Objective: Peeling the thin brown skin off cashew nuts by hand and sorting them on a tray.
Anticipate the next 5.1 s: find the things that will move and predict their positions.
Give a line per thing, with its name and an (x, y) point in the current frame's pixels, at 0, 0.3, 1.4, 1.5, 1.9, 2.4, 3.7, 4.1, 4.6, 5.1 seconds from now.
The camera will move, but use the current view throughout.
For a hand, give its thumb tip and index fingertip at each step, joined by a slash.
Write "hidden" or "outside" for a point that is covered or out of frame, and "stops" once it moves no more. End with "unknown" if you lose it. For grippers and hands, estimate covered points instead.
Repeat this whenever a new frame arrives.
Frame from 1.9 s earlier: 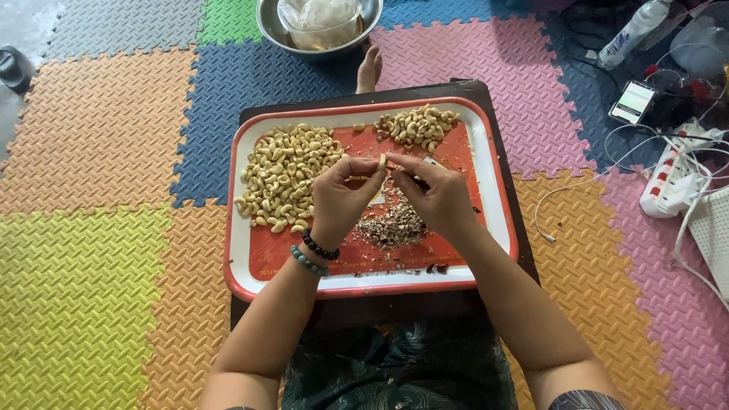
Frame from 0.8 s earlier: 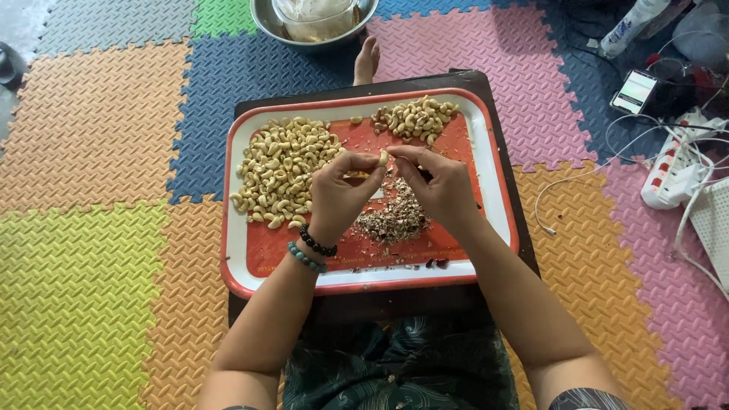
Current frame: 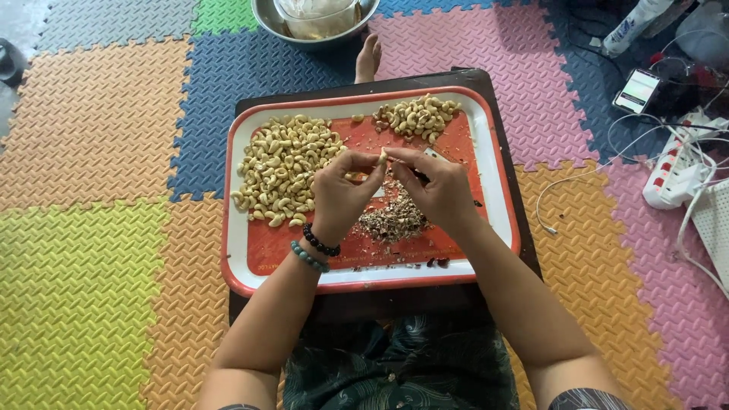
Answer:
small black-handled peeling knife: (421, 178) (423, 172) (420, 176) (421, 175) (423, 169) (422, 170) (418, 157) (418, 171) (420, 176) (441, 177)
left hand: (385, 165)/(377, 161) (385, 166)/(375, 160) (385, 161)/(378, 156) (385, 162)/(379, 158) (382, 154)/(381, 143) (378, 160)/(383, 146) (383, 167)/(383, 153) (371, 157)/(377, 146) (379, 164)/(383, 146) (377, 163)/(382, 150)
right hand: (395, 162)/(388, 147) (396, 154)/(386, 145) (392, 157)/(386, 142) (395, 155)/(385, 144) (397, 158)/(390, 147) (394, 158)/(389, 147) (385, 173)/(392, 121) (396, 166)/(389, 145) (389, 168)/(386, 146) (391, 163)/(385, 151)

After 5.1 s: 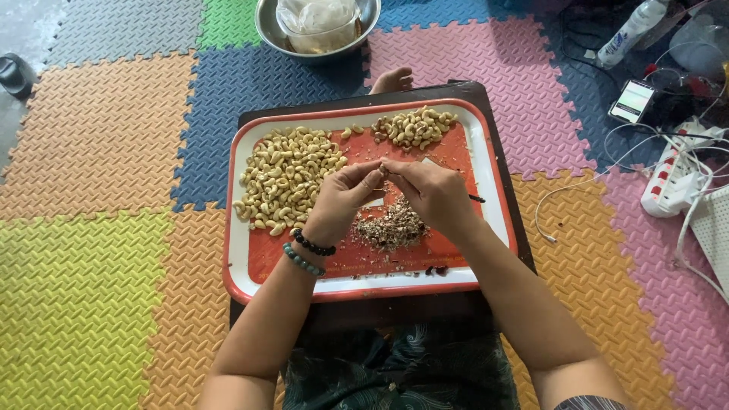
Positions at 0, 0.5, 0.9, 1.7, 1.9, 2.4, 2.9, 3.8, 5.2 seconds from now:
small black-handled peeling knife: (439, 186) (417, 182) (439, 190) (442, 188) (439, 189) (419, 184) stops

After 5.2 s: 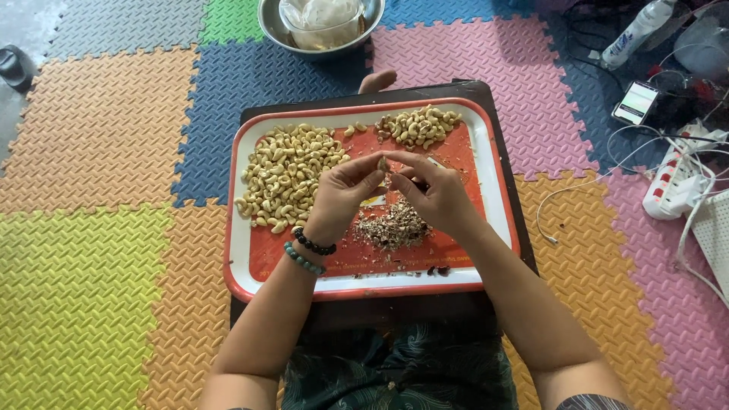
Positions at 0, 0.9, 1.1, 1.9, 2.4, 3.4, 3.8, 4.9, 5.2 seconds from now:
right hand: (391, 175)/(387, 152) (396, 173)/(388, 157) (394, 175)/(389, 156) (396, 172)/(389, 154) (401, 166)/(392, 157) (394, 172)/(390, 158) (406, 164)/(397, 150) (387, 192)/(380, 167) (398, 173)/(390, 156)

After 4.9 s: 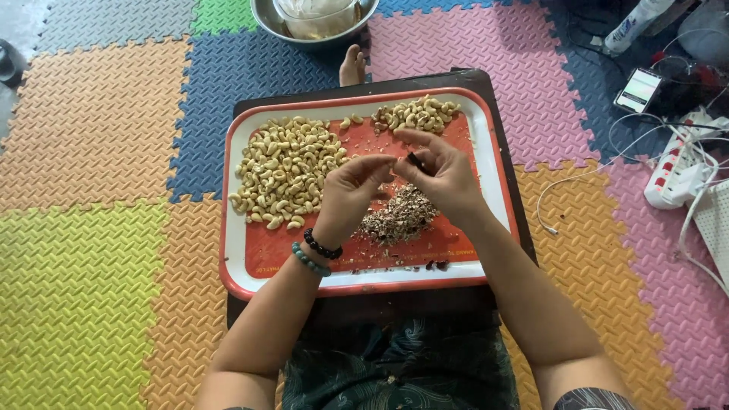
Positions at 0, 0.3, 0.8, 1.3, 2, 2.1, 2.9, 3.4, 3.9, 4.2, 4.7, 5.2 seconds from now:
small black-handled peeling knife: (417, 163) (420, 174) (419, 176) (422, 174) (420, 176) (420, 176) (422, 175) (475, 103) (448, 121) (408, 156) (414, 145) (418, 167)
cashew nut: hidden hidden hidden hidden hidden hidden hidden hidden hidden (386, 159) (361, 147) (375, 152)
left hand: (383, 166)/(381, 157) (378, 162)/(377, 154) (384, 165)/(379, 159) (383, 165)/(377, 159) (380, 165)/(377, 161) (382, 164)/(379, 163) (380, 162)/(381, 164) (352, 165)/(366, 145) (367, 165)/(375, 143) (380, 160)/(383, 143) (353, 151)/(362, 138) (372, 157)/(372, 142)
right hand: (382, 185)/(375, 159) (394, 165)/(385, 148) (392, 166)/(386, 153) (397, 165)/(388, 154) (393, 165)/(387, 153) (393, 164)/(385, 155) (396, 161)/(387, 153) (463, 110)/(467, 68) (428, 135)/(427, 87) (380, 172)/(382, 110) (383, 154)/(388, 107) (394, 155)/(382, 144)

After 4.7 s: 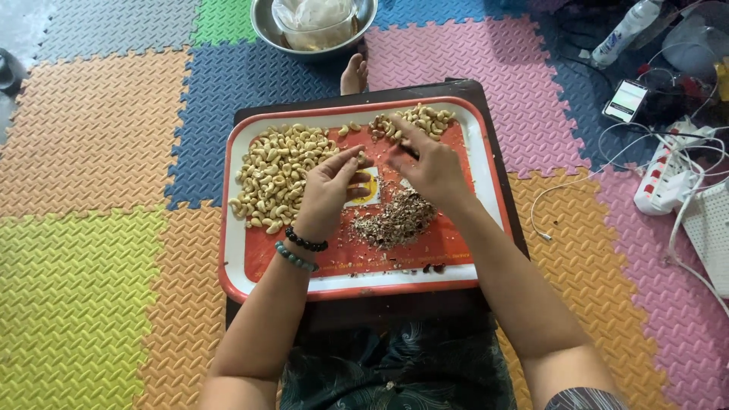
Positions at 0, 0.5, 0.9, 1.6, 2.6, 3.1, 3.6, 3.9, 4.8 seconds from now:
small black-handled peeling knife: (412, 153) (416, 173) (414, 178) (413, 180) (432, 186) (419, 186) stops
cashew nut: (361, 155) (374, 159) (375, 159) (375, 160) stops
left hand: (354, 158)/(362, 146) (371, 164)/(372, 150) (374, 163)/(375, 151) (374, 162)/(377, 155) (365, 163)/(376, 159) (373, 166)/(373, 155) (366, 163)/(374, 154) (366, 163)/(371, 154) (363, 160)/(374, 160)
right hand: (383, 161)/(387, 116) (393, 162)/(381, 152) (386, 168)/(379, 151) (386, 163)/(377, 152) (388, 169)/(379, 164) (387, 168)/(379, 159) stops

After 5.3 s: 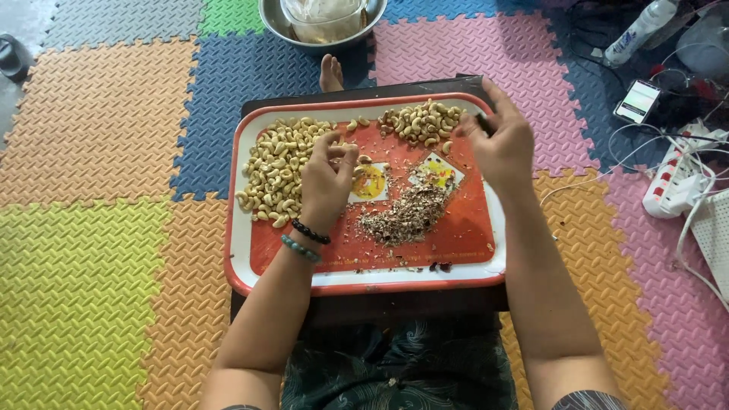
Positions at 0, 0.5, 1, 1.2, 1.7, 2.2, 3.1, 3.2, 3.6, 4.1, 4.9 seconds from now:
small black-handled peeling knife: (485, 124) (487, 150) (432, 159) (432, 166) (423, 173) (427, 169) (487, 116) (502, 156) (498, 163) (478, 163) (447, 145)
left hand: (354, 147)/(342, 136) (368, 175)/(378, 161) (387, 166)/(391, 155) (376, 159)/(382, 143) (381, 163)/(387, 147) (378, 160)/(384, 146) (397, 193)/(398, 165) (397, 199)/(395, 176) (382, 186)/(383, 166) (374, 191)/(377, 172) (383, 147)/(387, 117)
right hand: (465, 116)/(480, 84) (451, 145)/(439, 111) (406, 155)/(408, 119) (408, 154)/(395, 135) (396, 164)/(387, 149) (403, 158)/(391, 136) (470, 118)/(468, 109) (457, 125)/(450, 110) (449, 136)/(448, 124) (423, 146)/(425, 137) (432, 150)/(438, 139)

